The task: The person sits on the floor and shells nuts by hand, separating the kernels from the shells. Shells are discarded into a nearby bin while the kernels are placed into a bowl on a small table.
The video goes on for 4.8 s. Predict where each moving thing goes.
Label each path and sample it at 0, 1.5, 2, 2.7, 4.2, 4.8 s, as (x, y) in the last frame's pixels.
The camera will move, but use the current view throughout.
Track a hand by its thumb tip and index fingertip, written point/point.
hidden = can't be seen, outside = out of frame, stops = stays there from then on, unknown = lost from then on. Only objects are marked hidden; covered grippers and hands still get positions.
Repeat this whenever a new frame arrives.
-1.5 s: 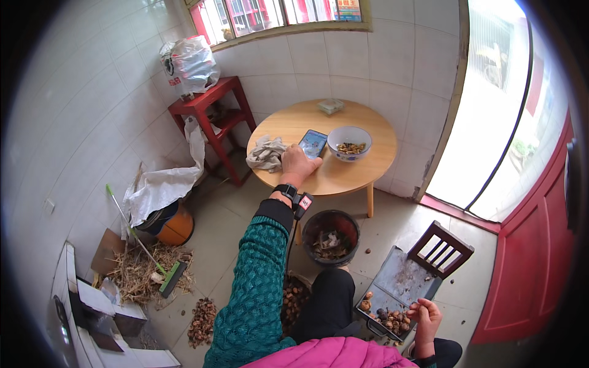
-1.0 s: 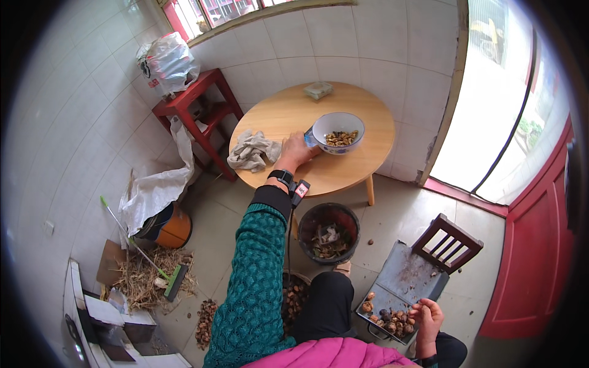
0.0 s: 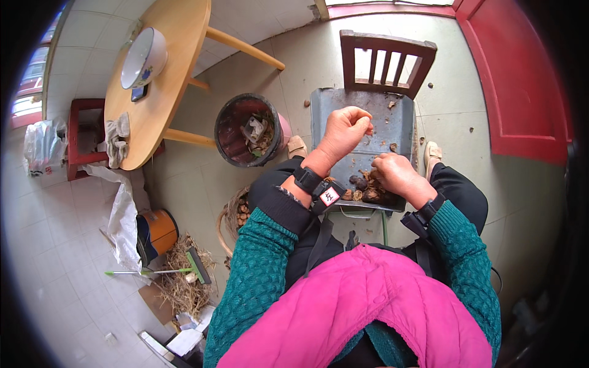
left hand: (369, 117)/(372, 117) (377, 106)/(389, 105) (380, 105)/(385, 103) (380, 97)/(386, 106) (376, 97)/(381, 109) (376, 99)/(377, 94)
right hand: (378, 174)/(377, 167) (387, 117)/(386, 102) (410, 99)/(409, 95) (385, 103)/(390, 116) (380, 110)/(385, 114) (380, 108)/(381, 94)

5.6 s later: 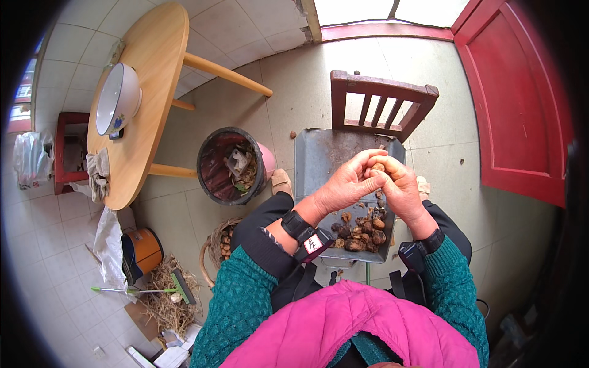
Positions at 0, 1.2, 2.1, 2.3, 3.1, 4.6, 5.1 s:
cracked walnut: hidden hidden (358, 204) (358, 204) (357, 203) (364, 163) (367, 169)
left hand: (383, 179)/(387, 153) (354, 150)/(356, 152) (353, 151)/(358, 158) (340, 146)/(351, 146) (345, 151)/(353, 151) (355, 155)/(372, 157) (360, 159)/(368, 165)
right hand: (374, 172)/(368, 165) (353, 213)/(353, 207) (366, 180)/(370, 169) (365, 226)/(364, 223) (359, 227)/(359, 221) (389, 161)/(380, 154) (372, 170)/(373, 166)

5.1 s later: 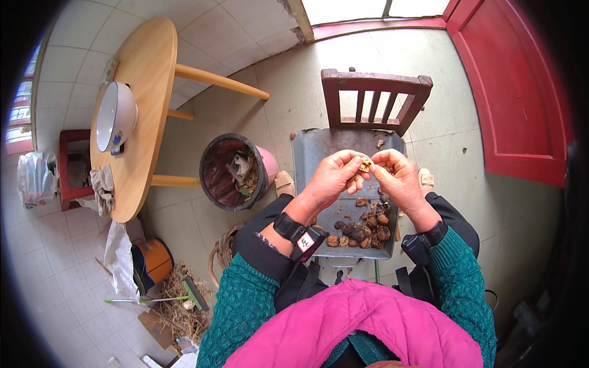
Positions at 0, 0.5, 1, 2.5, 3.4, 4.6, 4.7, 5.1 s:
right hand: (371, 166)/(372, 162) (374, 170)/(376, 163) (374, 163)/(368, 158) (366, 168)/(370, 173) (366, 165)/(366, 175) (369, 170)/(378, 171) (371, 167)/(377, 169) (384, 152)/(378, 166)

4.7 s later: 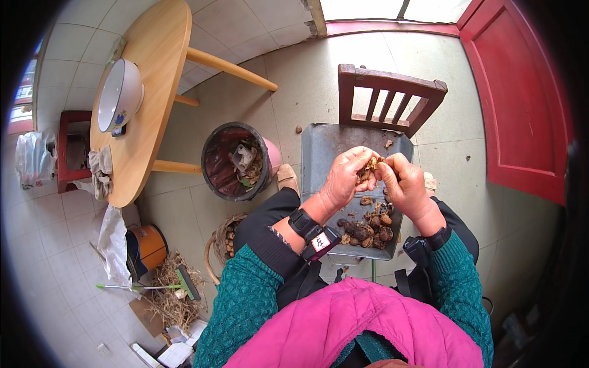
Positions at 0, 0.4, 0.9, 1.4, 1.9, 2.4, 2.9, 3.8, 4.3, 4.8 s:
cracked walnut: (373, 163) (379, 161) (378, 164) (395, 152) hidden hidden hidden hidden hidden hidden
left hand: (367, 149)/(377, 160) (370, 150)/(374, 158) (369, 152)/(375, 160) (364, 149)/(375, 158) (369, 151)/(383, 149) (371, 157)/(383, 152) (376, 160)/(387, 155) (376, 161)/(388, 158) (360, 142)/(380, 139) (358, 138)/(381, 138)
right hand: (380, 166)/(385, 169) (394, 152)/(386, 166) (384, 163)/(387, 164) (401, 153)/(404, 156) (393, 163)/(396, 159) (380, 171)/(383, 168) (383, 167)/(387, 166) (388, 169)/(384, 158) (425, 151)/(424, 144) (405, 161)/(403, 152)

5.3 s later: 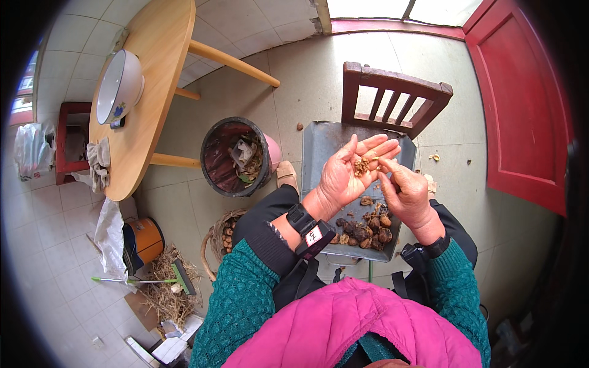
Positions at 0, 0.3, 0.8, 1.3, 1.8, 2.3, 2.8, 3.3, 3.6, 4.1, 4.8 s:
walnut half in shell: hidden hidden hidden hidden hidden hidden (409, 170) (403, 172) (401, 173) (391, 157) (390, 157)
left hand: (353, 132)/(386, 135) (353, 134)/(388, 137) (365, 143)/(388, 146) (126, 148)/(130, 149) (83, 73)/(94, 68) (388, 156)/(395, 151) (377, 152)/(379, 146) (392, 171)/(403, 162) (392, 166)/(400, 159) (370, 147)/(372, 150) (383, 153)/(388, 158)
right hand: (383, 176)/(382, 161) (383, 172)/(385, 157) (382, 174)/(383, 166) (396, 170)/(399, 168) (404, 189)/(405, 186) outside (416, 143)/(393, 136) (417, 138)/(386, 130) (416, 138)/(383, 133) (424, 135)/(389, 130) (417, 143)/(393, 130)

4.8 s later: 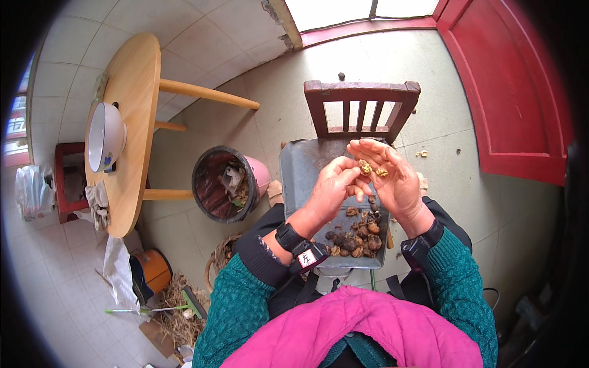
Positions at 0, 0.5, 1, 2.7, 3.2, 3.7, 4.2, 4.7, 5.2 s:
left hand: (357, 164)/(365, 168) (356, 159)/(366, 164) (350, 153)/(363, 163) (361, 164)/(373, 170) (364, 169)/(373, 174) (360, 165)/(373, 164) (351, 160)/(367, 154) (358, 161)/(368, 153) (358, 161)/(366, 151)
right hand: (389, 149)/(362, 140) (379, 161)/(365, 137) (367, 169)/(364, 159) (369, 168)/(366, 158) (369, 174)/(371, 168) (378, 160)/(375, 157) (410, 157)/(405, 149) (375, 167)/(374, 157) (372, 165)/(372, 158)

